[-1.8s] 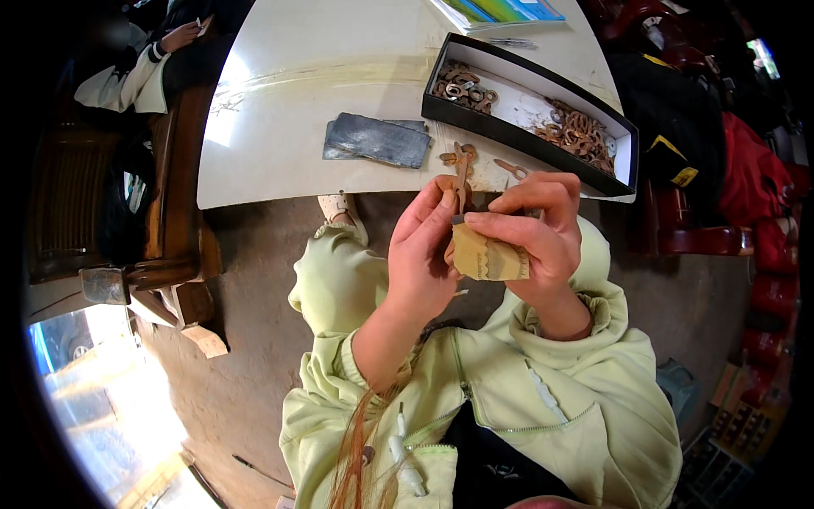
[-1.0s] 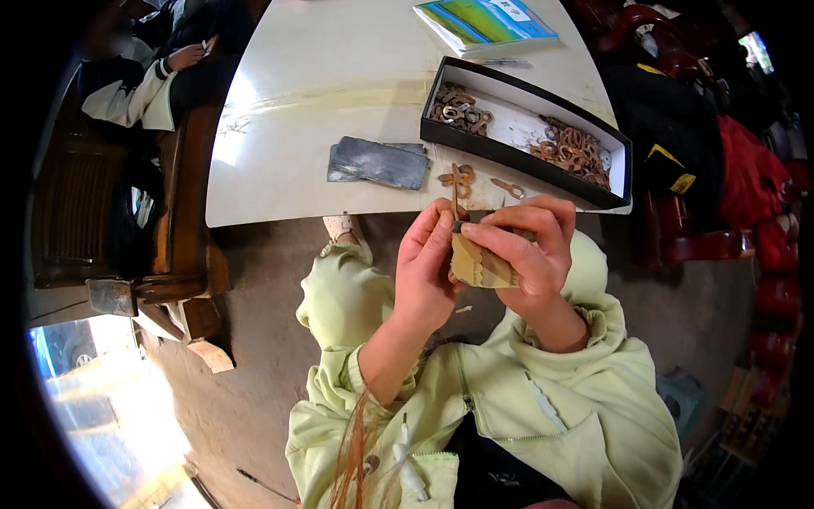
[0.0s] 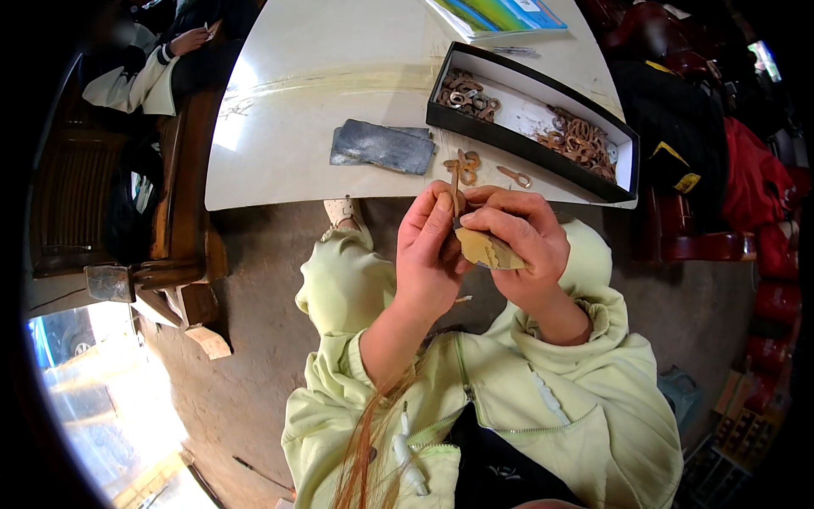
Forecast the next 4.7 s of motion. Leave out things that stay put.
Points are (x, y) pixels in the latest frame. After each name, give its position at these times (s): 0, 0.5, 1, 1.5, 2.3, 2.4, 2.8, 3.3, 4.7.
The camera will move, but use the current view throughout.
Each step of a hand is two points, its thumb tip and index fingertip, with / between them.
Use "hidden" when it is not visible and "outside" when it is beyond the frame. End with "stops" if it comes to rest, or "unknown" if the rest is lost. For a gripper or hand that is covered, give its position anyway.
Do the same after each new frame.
folded yellow-backed sandpaper: (486, 248) (497, 240) (497, 238) (499, 242) (495, 243) (501, 244) (499, 245) (490, 247) (519, 209)
left hand: (444, 193)/(457, 205) (453, 203)/(468, 212) (449, 208)/(463, 208) (448, 208)/(463, 213) (456, 202)/(464, 223) (451, 204)/(460, 227) (454, 203)/(468, 212) stops
right hand: (478, 230)/(483, 207) (481, 226)/(483, 204) (486, 225)/(485, 204) (485, 229)/(486, 205) (483, 229)/(482, 206) (484, 230)/(482, 206) (483, 231)/(481, 210) (476, 231)/(474, 204) (487, 208)/(488, 189)

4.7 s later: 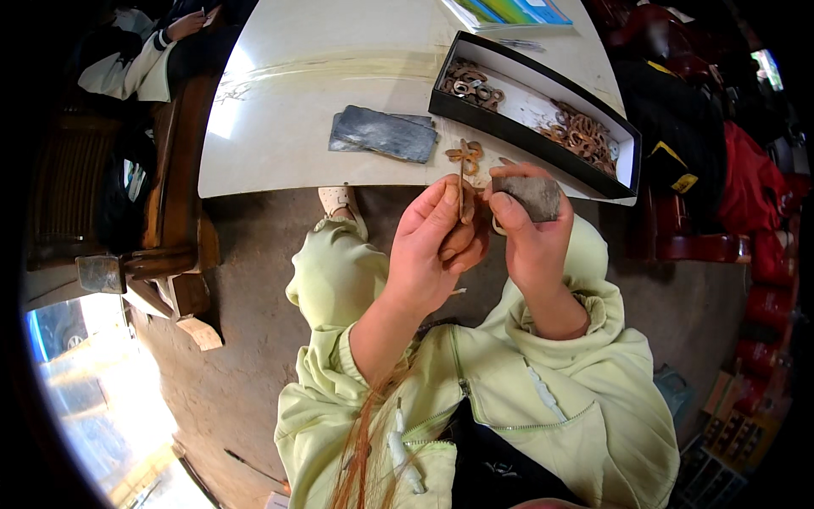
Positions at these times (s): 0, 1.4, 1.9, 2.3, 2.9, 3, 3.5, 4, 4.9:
rusty metal ring piece with pointed tab: (460, 191) (428, 174) (491, 210) (492, 210) (463, 189) (463, 178) (470, 186) (470, 188) (475, 191)
folded yellow-backed sandpaper: (527, 200) (474, 174) (501, 198) (507, 192) (505, 213) (499, 219) (487, 225) stops
left hand: (446, 185)/(471, 201) (417, 180)/(431, 180) (474, 214)/(472, 206) (473, 213)/(472, 207) (455, 196)/(463, 189) (448, 188)/(459, 179) (453, 191)/(461, 174) stops
right hand: (494, 198)/(496, 178) (485, 223)/(473, 209) (489, 198)/(487, 178) (501, 185)/(500, 166) (498, 187)/(494, 175) (493, 194)/(488, 184) (483, 196)/(483, 192) stops

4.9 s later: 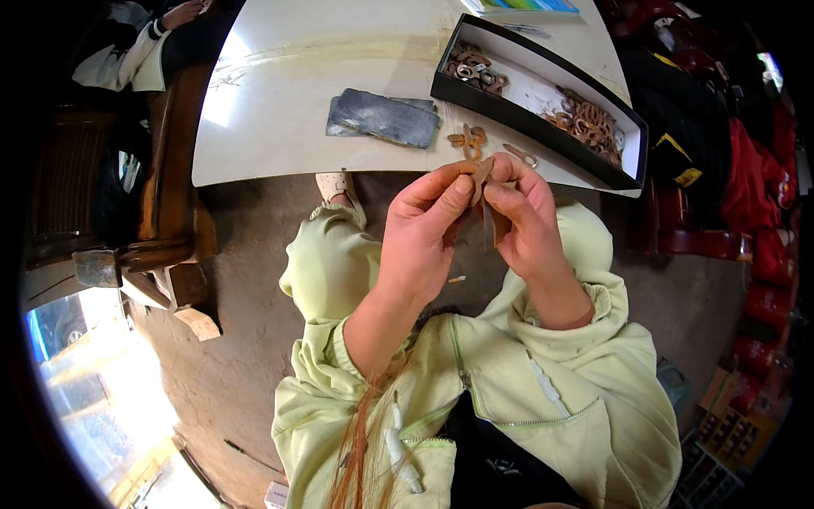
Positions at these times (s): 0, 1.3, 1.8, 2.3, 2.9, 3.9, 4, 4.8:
rusty metal ring piece with pointed tab: (480, 178) (471, 162) (469, 167) (470, 169) (471, 170) (468, 163) (468, 165) (458, 163)
folded yellow-backed sandpaper: (496, 216) (484, 212) (482, 219) (482, 218) (485, 220) (478, 220) (479, 221) (472, 218)
left hand: (457, 182)/(470, 162) (454, 171)/(467, 153) (451, 174)/(465, 157) (451, 175)/(463, 157) (451, 175)/(465, 158) (451, 176)/(461, 159) (450, 176)/(461, 159) (446, 169)/(459, 154)
right hand: (487, 188)/(492, 184) (481, 178)/(481, 172) (477, 186)/(484, 185) (476, 183)/(485, 185) (477, 185)/(482, 185) (472, 185)/(481, 186) (474, 185)/(483, 185) (466, 182)/(472, 179)

